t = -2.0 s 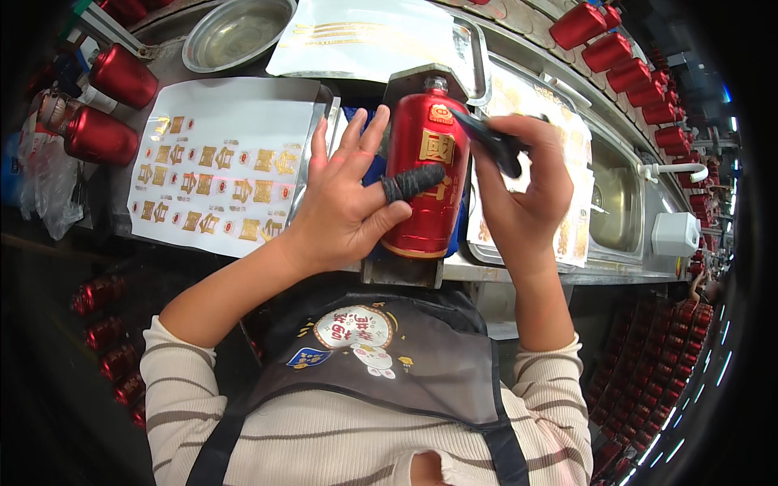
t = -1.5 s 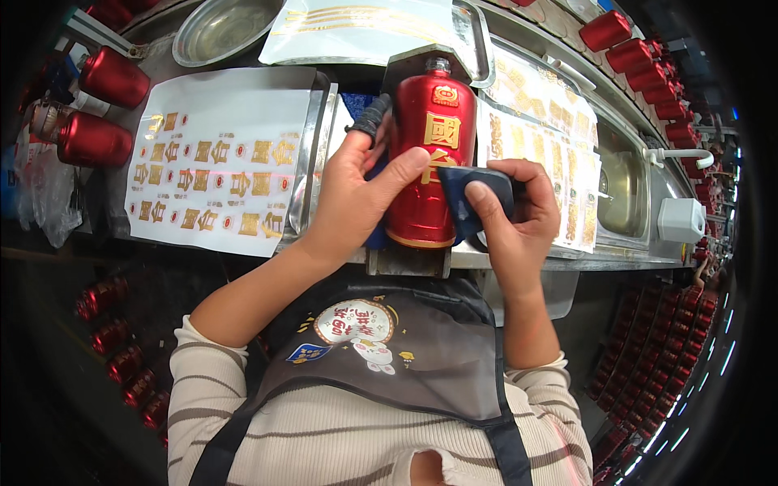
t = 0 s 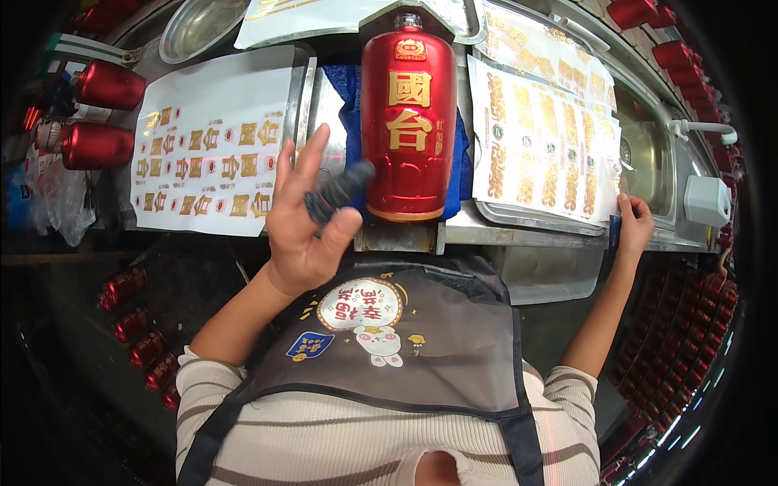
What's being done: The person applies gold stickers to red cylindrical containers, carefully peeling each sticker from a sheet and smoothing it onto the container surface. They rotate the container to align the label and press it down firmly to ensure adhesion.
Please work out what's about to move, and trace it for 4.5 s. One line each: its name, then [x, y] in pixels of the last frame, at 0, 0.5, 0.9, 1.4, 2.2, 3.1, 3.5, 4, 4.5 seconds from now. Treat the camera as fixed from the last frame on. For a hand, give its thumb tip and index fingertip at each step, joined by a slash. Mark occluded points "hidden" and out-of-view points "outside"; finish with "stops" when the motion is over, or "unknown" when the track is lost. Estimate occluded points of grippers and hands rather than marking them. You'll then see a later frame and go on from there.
dark blue scraper: [615, 231] [650, 247] [650, 306] [508, 253] [517, 248] [503, 245] [500, 241] [497, 237] hidden
gold dragon band sticker with green emblem: [609, 164] [632, 185] [519, 289] [408, 186] [415, 185] stops
left hand: [361, 213]/[358, 171] [411, 241]/[414, 208] [505, 228]/[511, 188] [337, 175]/[332, 144] [339, 173]/[337, 152] [345, 161]/[340, 151] [350, 161]/[345, 153] [357, 158]/[356, 145] [395, 168]/[367, 100]
right hand: [623, 195]/[623, 199] [644, 184]/[647, 188] [609, 316]/[617, 275] [477, 188]/[484, 194] [480, 185]/[490, 189] [473, 178]/[483, 186] [470, 174]/[480, 183] [468, 171]/[471, 173] [442, 172]/[467, 139]

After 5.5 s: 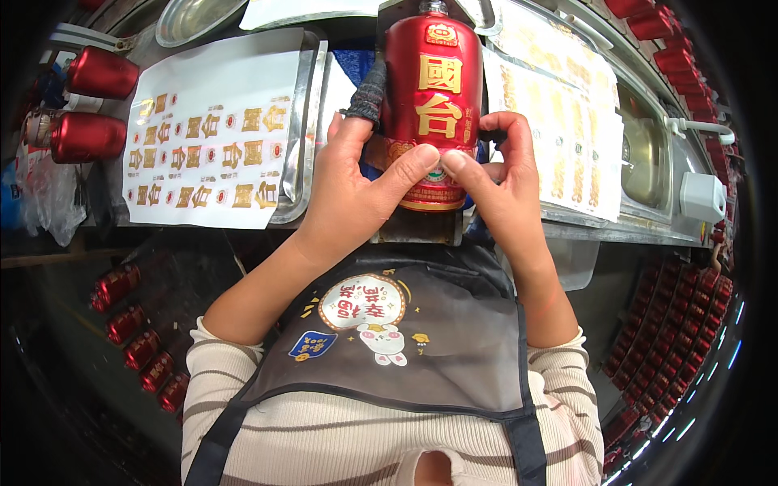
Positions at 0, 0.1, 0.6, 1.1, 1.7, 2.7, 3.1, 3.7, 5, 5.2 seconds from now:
dark blue scraper: hidden hidden [498, 239] [496, 237] [485, 241] [536, 174] [514, 184] [445, 189] [455, 278] [505, 245]
gold dragon band sticker with green emblem: [435, 168] [435, 168] [436, 165] [443, 161] [445, 162] [432, 164] [436, 165] [439, 158] [459, 156] [455, 162]
left hand: [430, 153]/[407, 118] [429, 155]/[407, 123] [404, 175]/[378, 95] [397, 168]/[388, 109] [418, 183]/[395, 104] [413, 184]/[387, 106] [416, 182]/[394, 113] [402, 178]/[387, 115] [453, 199]/[440, 84] [451, 215]/[435, 109]
right hand: [446, 153]/[480, 127] [443, 153]/[480, 128] [467, 175]/[486, 130] [470, 177]/[485, 129] [458, 183]/[485, 129] [540, 165]/[541, 137] [507, 181]/[531, 161] [445, 218]/[429, 197] [456, 263]/[434, 226] [510, 211]/[503, 214]

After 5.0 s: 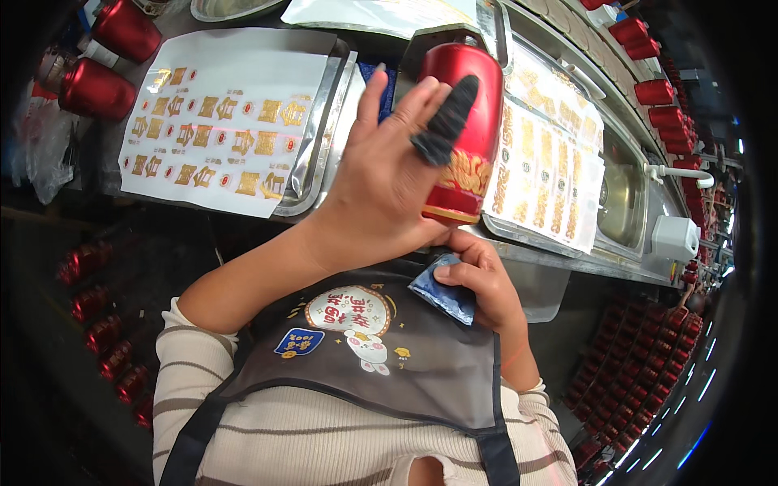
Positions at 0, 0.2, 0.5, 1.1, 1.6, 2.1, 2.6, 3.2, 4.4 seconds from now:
red bottle with gold characters: [459, 129] [449, 129] [442, 129] [447, 130] [449, 128] [449, 129] [445, 131] [433, 129] [440, 133]
dark blue scraper: [445, 289] [495, 260] [460, 243] [489, 207] [417, 228] [470, 192] [477, 225] [485, 191] [479, 246]
gold dragon band sticker with green emblem: [467, 174] [460, 179] [457, 179] [457, 180] [460, 180] [453, 180] [446, 179] [422, 177] [438, 182]
left hand: [453, 214]/[464, 108] [449, 228]/[450, 130] [445, 179]/[412, 105] [453, 173]/[431, 123] [404, 158]/[389, 85] [415, 231]/[437, 111] [437, 228]/[442, 118] [411, 233]/[396, 114] [424, 179]/[396, 122]
right hand: [447, 274]/[429, 239] [502, 230]/[495, 232] [465, 191]/[469, 214] [474, 201]/[493, 182] [449, 228]/[436, 206] [465, 191]/[469, 164] [480, 203]/[494, 186] [473, 195]/[485, 177] [471, 189]/[477, 182]

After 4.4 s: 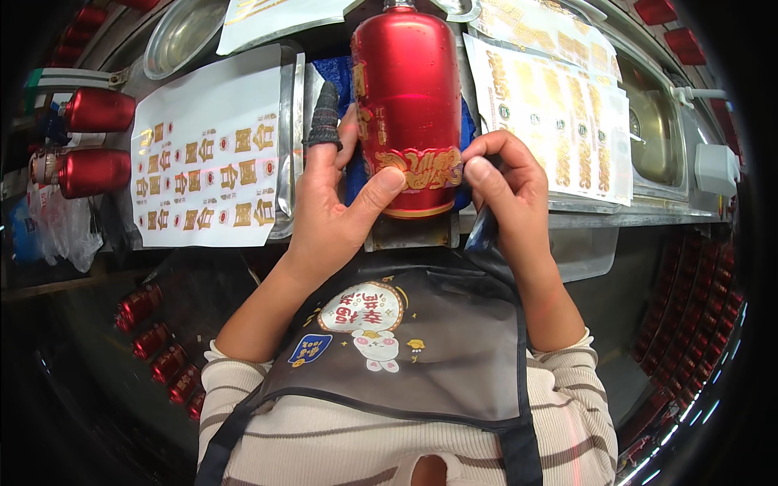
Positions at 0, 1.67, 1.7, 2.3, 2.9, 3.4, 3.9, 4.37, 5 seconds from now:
dark blue scraper: [481, 231] [473, 237] [472, 237] [474, 244] [462, 182] [497, 183] [477, 174] [476, 178] [486, 173]
gold dragon band sticker with green emblem: [419, 168] [407, 167] [407, 167] [399, 171] [399, 173] [402, 170] [398, 169] [394, 168] [412, 170]
left hand: [397, 172]/[362, 113] [428, 156]/[381, 132] [428, 158]/[382, 133] [409, 207]/[354, 142] [419, 207]/[351, 114] [413, 208]/[354, 116] [415, 206]/[367, 118] [427, 209]/[372, 111] [395, 201]/[397, 161]
right hand: [458, 167]/[467, 156] [462, 145]/[458, 126] [460, 145]/[457, 125] [450, 167]/[452, 133] [454, 169]/[469, 145] [485, 165]/[504, 145] [482, 151]/[502, 132] [471, 201]/[480, 184] [475, 180]/[486, 158]

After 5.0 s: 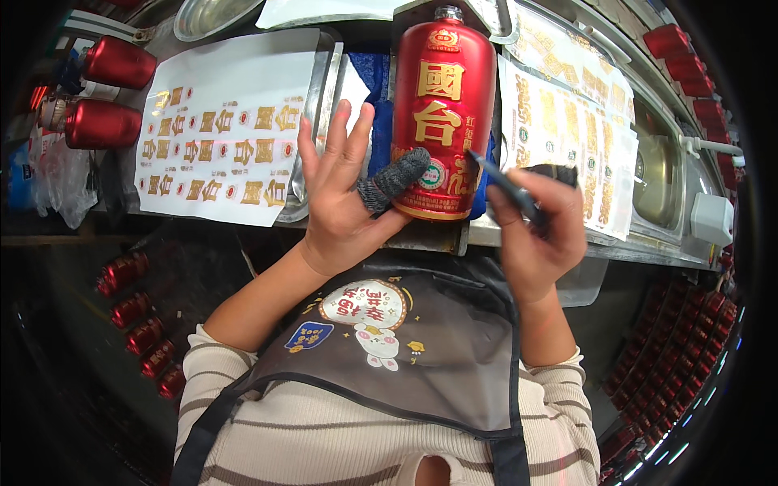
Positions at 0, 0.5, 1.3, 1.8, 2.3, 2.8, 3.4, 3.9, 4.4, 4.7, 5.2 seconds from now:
red bottle with gold characters: [442, 117] [446, 117] [442, 118] [440, 114] [445, 116] [452, 123] [358, 222] [131, 319] [137, 307] [117, 315] [117, 315]
dark blue scraper: [506, 188] [502, 214] [475, 244] [479, 246] [482, 248] hidden hidden hidden hidden hidden hidden
gold dragon band sticker with green emblem: [432, 175] [466, 176] [441, 170] [441, 165] [451, 178] [461, 171] [413, 274] hidden hidden hidden hidden
left hand: [410, 203]/[421, 164] [434, 209]/[442, 137] [423, 227]/[429, 183] [405, 231]/[407, 182] [416, 247]/[412, 191] [439, 6]/[414, 37] [277, 136]/[273, 138] [119, 309]/[119, 318] [125, 304]/[124, 312] [97, 166]/[77, 180] [87, 106]/[66, 123]
right hand: [493, 194]/[510, 174] [480, 224]/[489, 209] [455, 231]/[456, 207] [440, 233]/[428, 206] [472, 242]/[477, 216] [481, 213]/[524, 141] [426, 265]/[425, 161] [459, 149]/[445, 69] [479, 174]/[481, 107] [447, 184]/[448, 112] [504, 188]/[515, 139]

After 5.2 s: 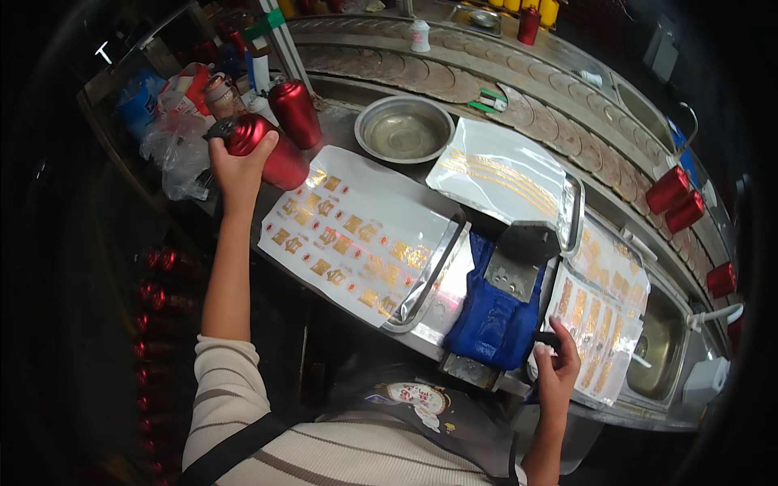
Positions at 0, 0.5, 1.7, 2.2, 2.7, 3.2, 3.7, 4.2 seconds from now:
dark blue scraper: hidden hidden [544, 378] [548, 370] [600, 246] [553, 413] [522, 412] [522, 411]
plain red bottle: [269, 152] [511, 318] [517, 296] stops
thin gold strip sticker: hidden [497, 182] [497, 182] [495, 185] [504, 263] [504, 355] [494, 352] [496, 352]
left hand: [271, 134]/[242, 126] [500, 265]/[503, 263] [448, 150]/[421, 134] [443, 140]/[432, 134] [602, 177]/[602, 161] [493, 339]/[502, 299] [478, 343]/[483, 314] [478, 344]/[485, 309]
right hand: [534, 347]/[551, 317] [478, 382]/[542, 314] [546, 340]/[569, 305] [555, 328]/[576, 296] [589, 209]/[584, 184] [542, 366]/[548, 371] [522, 364]/[525, 371] [524, 363]/[527, 370]

